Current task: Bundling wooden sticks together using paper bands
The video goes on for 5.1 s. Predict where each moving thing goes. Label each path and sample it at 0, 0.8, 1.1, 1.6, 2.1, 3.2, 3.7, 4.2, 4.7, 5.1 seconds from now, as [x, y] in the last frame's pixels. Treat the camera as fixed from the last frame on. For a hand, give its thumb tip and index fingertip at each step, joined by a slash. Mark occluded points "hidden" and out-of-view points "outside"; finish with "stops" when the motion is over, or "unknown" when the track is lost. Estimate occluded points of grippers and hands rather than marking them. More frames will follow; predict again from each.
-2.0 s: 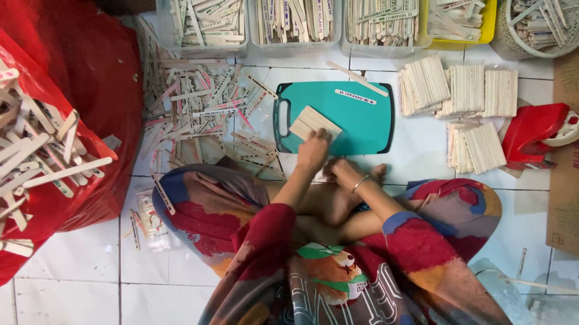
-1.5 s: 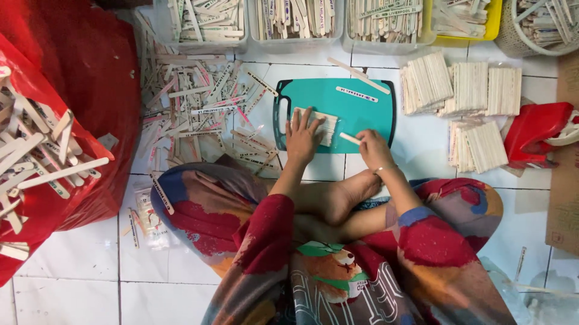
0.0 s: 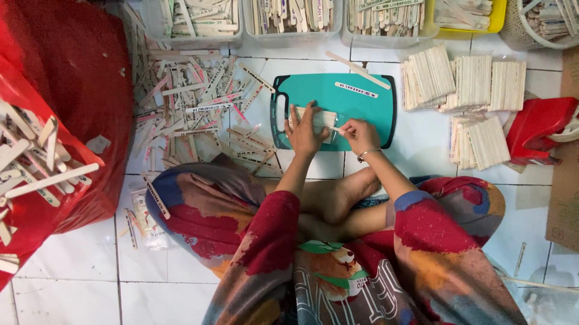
flat pack of wooden sticks in clear plastic: [314, 124] [315, 126] [318, 124] [323, 127] [341, 170] [337, 176] [338, 177] [338, 167] [344, 157] [343, 159]
single plain wooden stick: [337, 130] [346, 131] [354, 130] [346, 134] [326, 168] [323, 175] [325, 177] [319, 175] [321, 164] hidden
left hand: [326, 132]/[320, 112] [320, 128]/[322, 111] [322, 127]/[324, 110] [325, 149]/[323, 110] [340, 168]/[339, 165] [342, 174]/[342, 173] [338, 173]/[339, 172] [339, 174]/[335, 163] [342, 160]/[337, 155] [330, 163]/[321, 157]
right hand: [342, 132]/[342, 129] [354, 131]/[355, 131] [361, 132]/[362, 121] [336, 134]/[349, 118] [349, 174]/[349, 168] [344, 177]/[346, 174] [349, 173]/[352, 169] [350, 169]/[352, 159] [356, 158]/[356, 151] [355, 161]/[362, 155]

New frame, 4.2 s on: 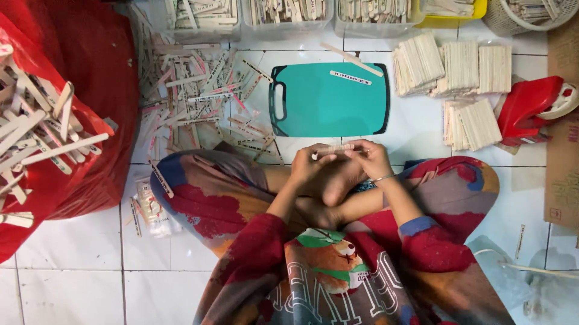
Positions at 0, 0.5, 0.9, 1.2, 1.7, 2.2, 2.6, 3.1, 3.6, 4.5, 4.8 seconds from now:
flat pack of wooden sticks in clear plastic: [335, 150] [339, 138] [338, 141] [339, 142] [342, 151] [348, 147] [380, 143] [398, 153] [396, 148] [400, 147] [415, 143]
single plain wooden stick: [316, 157] [317, 144] hidden hidden hidden hidden hidden hidden hidden hidden hidden
left hand: [336, 154]/[331, 145] [337, 139]/[332, 135] [326, 145]/[317, 139] [326, 145]/[322, 141] [328, 152]/[331, 144] [337, 149]/[335, 149] [368, 145]/[364, 143] [389, 154]/[384, 152] [385, 150]/[384, 150] [403, 155]/[388, 169] [401, 149]/[393, 160]
right hand: [346, 151]/[347, 142] [351, 140]/[351, 133] [350, 144]/[358, 138] [351, 145]/[355, 139] [354, 150]/[352, 137] [377, 141]/[377, 138] [548, 142]/[557, 137] [542, 136]/[545, 139] [508, 148]/[506, 152] [391, 150]/[390, 158] [417, 151]/[425, 149]

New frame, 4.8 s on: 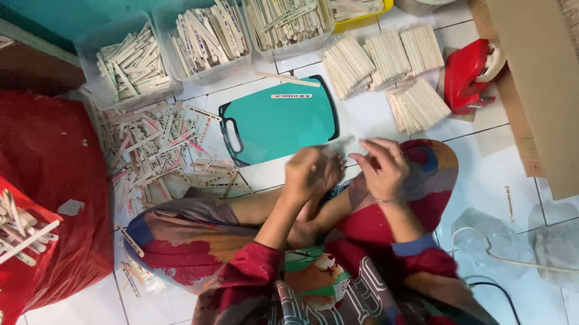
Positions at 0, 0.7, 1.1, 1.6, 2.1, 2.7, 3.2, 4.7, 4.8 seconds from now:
flat pack of wooden sticks in clear plastic: [337, 146] [433, 96] [410, 103] hidden hidden hidden hidden hidden hidden
stack of wrapped wooden stick packs: [417, 107] [417, 107] [410, 109] [349, 124] [287, 129] [297, 131] [295, 131] stops
left hand: [327, 155]/[322, 168] [355, 150]/[350, 143] [352, 157]/[350, 149] [321, 158]/[309, 126] [290, 143]/[268, 122] [288, 152]/[285, 122] [295, 144]/[287, 123] [294, 145]/[285, 123] [292, 145]/[282, 121]
right hand: [349, 151]/[356, 147] [434, 109]/[451, 93] [403, 111]/[430, 92] [355, 136]/[356, 114] [297, 150]/[296, 102] [308, 143]/[299, 111] [485, 81]/[485, 79] [456, 118]/[456, 126] [433, 105]/[433, 99]

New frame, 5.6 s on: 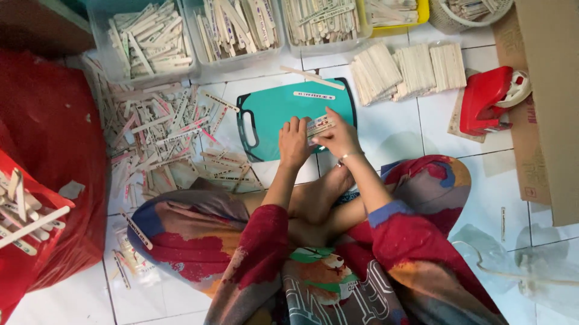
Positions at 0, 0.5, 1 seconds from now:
left hand: [314, 149]/[308, 122] [309, 145]/[307, 124] [306, 134]/[305, 122]
right hand: [314, 140]/[325, 109] [315, 148]/[333, 145] [318, 144]/[314, 121]

